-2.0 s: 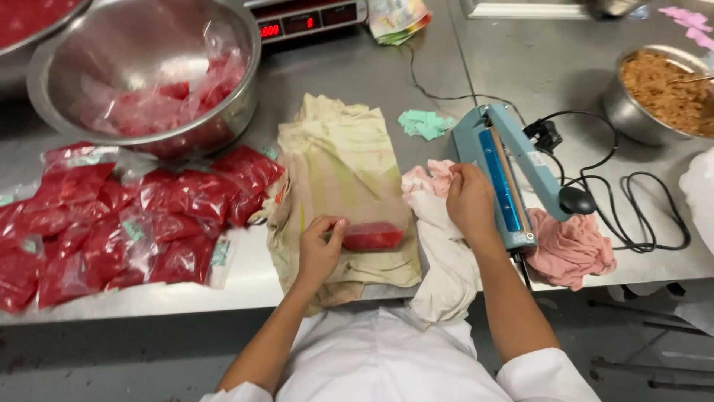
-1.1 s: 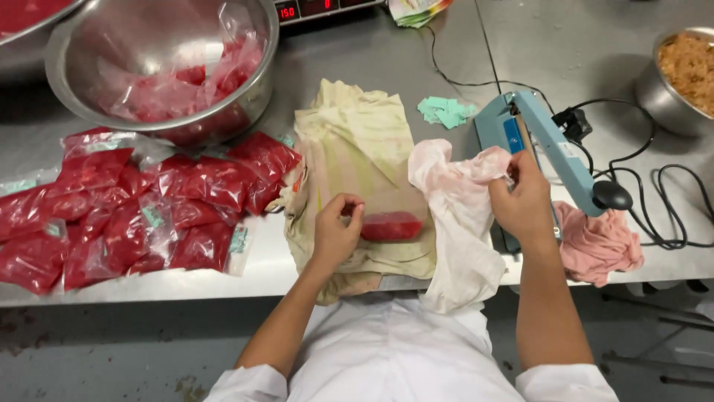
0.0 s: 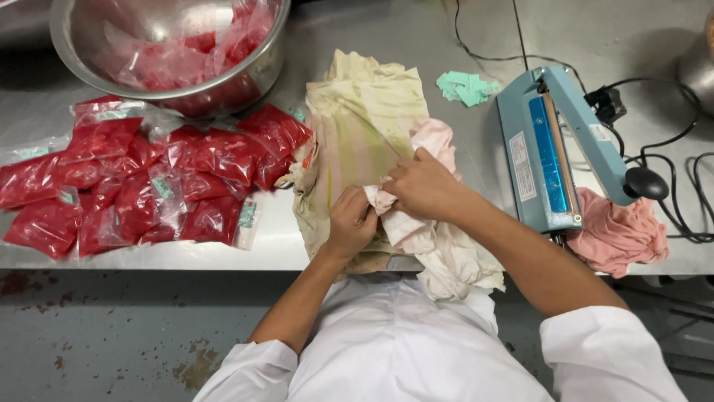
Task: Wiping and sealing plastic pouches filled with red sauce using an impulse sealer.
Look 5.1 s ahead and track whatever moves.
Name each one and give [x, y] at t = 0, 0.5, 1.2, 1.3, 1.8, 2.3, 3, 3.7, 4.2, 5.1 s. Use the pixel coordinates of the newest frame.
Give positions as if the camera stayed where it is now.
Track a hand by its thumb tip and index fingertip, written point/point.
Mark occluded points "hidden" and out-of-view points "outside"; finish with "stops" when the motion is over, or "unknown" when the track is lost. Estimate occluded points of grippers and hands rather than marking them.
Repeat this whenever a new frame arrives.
clear pouch of red sauce: hidden [405, 201] [404, 204] [404, 205] [404, 207] [416, 204] [447, 205] [553, 218] [530, 143] [532, 141]
pink-stained white cloth: [432, 221] [459, 222] [412, 206] [400, 220] [445, 218] [474, 203] [465, 183] stops
left hand: [374, 198]/[377, 202] [380, 196]/[384, 197] [380, 205]/[379, 200] [382, 205]/[377, 196] [379, 201]/[383, 202] [376, 196]/[380, 197] [403, 165]/[401, 157] [527, 206]/[525, 202] [522, 148]/[502, 131] [513, 144]/[500, 135]
right hand: [398, 206]/[397, 193] [441, 194]/[446, 181] [363, 225]/[359, 169] [360, 247]/[341, 188] [424, 202]/[422, 181] [452, 154]/[442, 112] [465, 204]/[461, 210] [601, 220]/[595, 222] [575, 150]/[566, 149] [585, 196]/[590, 185]

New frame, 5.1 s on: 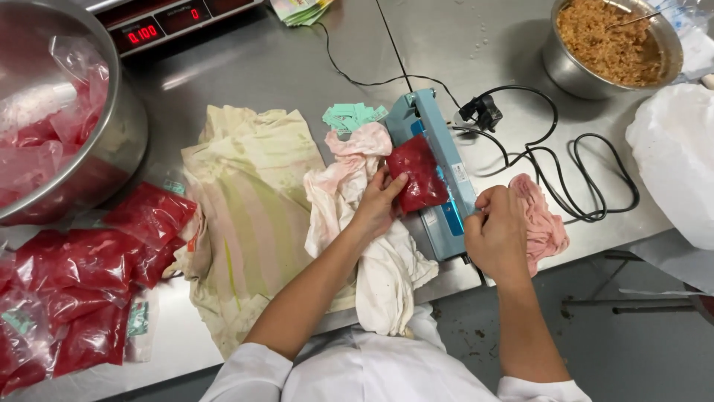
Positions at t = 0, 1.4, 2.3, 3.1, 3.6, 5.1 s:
clear pouch of red sauce: [418, 174] [417, 172] [416, 163] [237, 275] [237, 275] [263, 249]
pink-stained white cloth: [366, 229] [366, 229] [366, 229] [372, 236] [398, 265] [403, 267]
left hand: [408, 173]/[398, 162] [408, 175]/[400, 158] [414, 151]/[398, 133] [326, 238]/[314, 198] [375, 251]/[357, 208] [309, 286]/[298, 273]
right hand: [480, 218]/[481, 207] [479, 217]/[477, 213] [501, 183]/[503, 161] [360, 182]/[374, 166] [385, 220]/[396, 181] [368, 264]/[348, 250]

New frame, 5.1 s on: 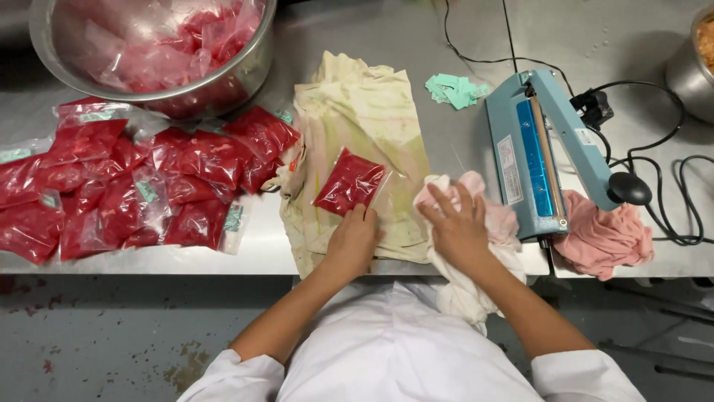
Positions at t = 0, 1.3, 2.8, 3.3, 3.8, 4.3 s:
pink-stained white cloth: [469, 240] [449, 243] [433, 234] [436, 241] [440, 241] [442, 240]
left hand: [380, 233]/[371, 219] [367, 204]/[366, 210] [359, 227]/[364, 217] [357, 240]/[366, 223] [359, 245]/[368, 226] [360, 247]/[367, 229]
right hand: [439, 227]/[422, 210] [405, 230]/[395, 212] [391, 213]/[388, 178] [407, 230]/[384, 218] [403, 228]/[380, 211] [403, 210]/[399, 182]

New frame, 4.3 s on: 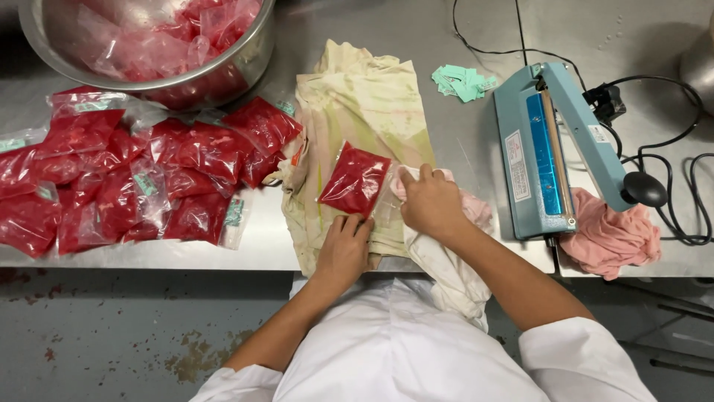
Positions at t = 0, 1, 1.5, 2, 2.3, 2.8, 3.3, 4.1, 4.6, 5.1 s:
clear pouch of red sauce: [357, 181] [361, 176] [363, 178] [361, 173] [360, 172] [370, 172] [520, 166] [504, 153] stops
pink-stained white cloth: [448, 237] [486, 210] stops
small mint-green paper label: hidden hidden [405, 184] [391, 188] [386, 187] [381, 163] [573, 171] [547, 141] stops
left hand: [363, 242]/[370, 224] [379, 209]/[377, 208] [386, 209]/[384, 210] [376, 198]/[370, 203] [373, 195]/[371, 200] [348, 168]/[356, 160] [528, 172]/[521, 149] [510, 154]/[501, 138] [511, 151]/[503, 134] [512, 146]/[504, 135]
right hand: [408, 205]/[403, 176] [475, 89]/[480, 90] [408, 193]/[406, 195] [389, 190]/[394, 200] [401, 176]/[401, 192] [385, 167]/[387, 171] outside [589, 197]/[594, 177] [588, 196]/[594, 179] [588, 194]/[587, 177]

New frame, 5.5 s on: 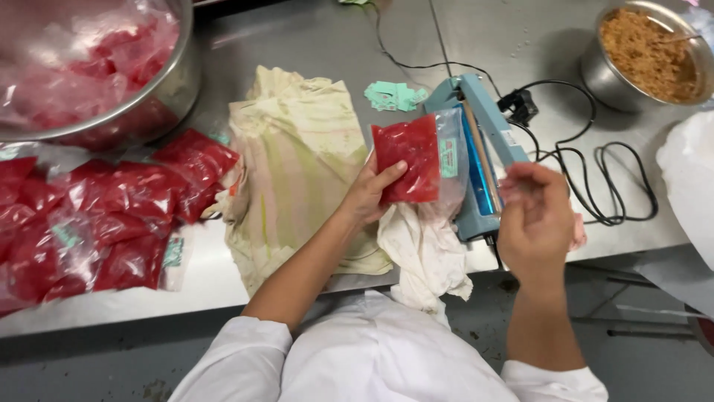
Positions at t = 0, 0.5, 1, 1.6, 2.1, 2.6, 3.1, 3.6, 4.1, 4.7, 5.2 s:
clear pouch of red sauce: [413, 161] [350, 220] [221, 204] [190, 245] stops
clear pouch of red sauce: hidden hidden hidden hidden hidden outside [294, 182] [319, 214] [323, 213] [328, 208] [334, 206]
small mint-green paper label: [448, 156] [380, 219] [235, 185] hidden hidden hidden hidden hidden hidden hidden hidden
left hand: [405, 167]/[403, 138] [323, 216]/[326, 210] [190, 208]/[192, 197] [6, 54]/[11, 51] [110, 13]/[113, 14] outside [284, 142]/[279, 149] [285, 194]/[282, 204] [296, 203]/[296, 200] [306, 197]/[304, 192] [305, 199]/[300, 187]
right hand: [518, 195]/[516, 169] [393, 217]/[395, 218] [394, 219]/[389, 220] [403, 233]/[396, 225] unknown

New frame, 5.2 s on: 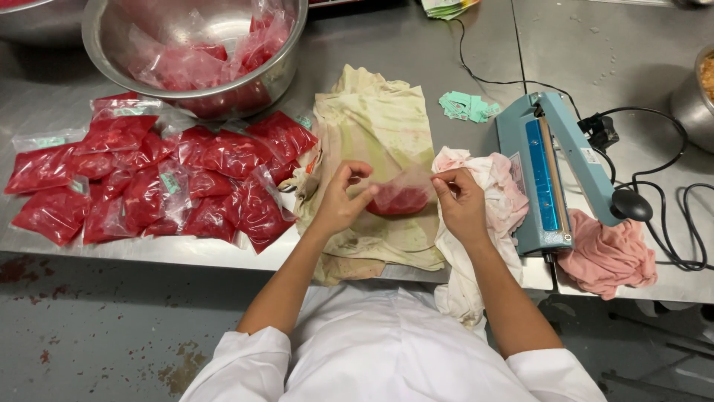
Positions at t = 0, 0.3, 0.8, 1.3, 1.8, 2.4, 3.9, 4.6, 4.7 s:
clear pouch of red sauce: [398, 195] [405, 194] [407, 195] [400, 194] [399, 200] [396, 197] [376, 197] hidden hidden
pink-stained white cloth: [482, 223] [482, 223] [482, 223] [482, 223] [482, 223] [475, 227] [437, 163] [433, 204] [430, 202]
left hand: [374, 183]/[370, 173] [387, 185]/[386, 184] [389, 196]/[385, 161] [370, 175]/[375, 178] [362, 184]/[365, 187] [364, 176]/[368, 178] [371, 177]/[371, 175] stops
right hand: [436, 179]/[435, 177] [437, 180]/[435, 178] [444, 174]/[440, 173] [430, 177]/[430, 175] [431, 186]/[430, 189] [474, 156]/[480, 155] [421, 155]/[452, 123] [384, 193]/[378, 173] [384, 189]/[380, 167]

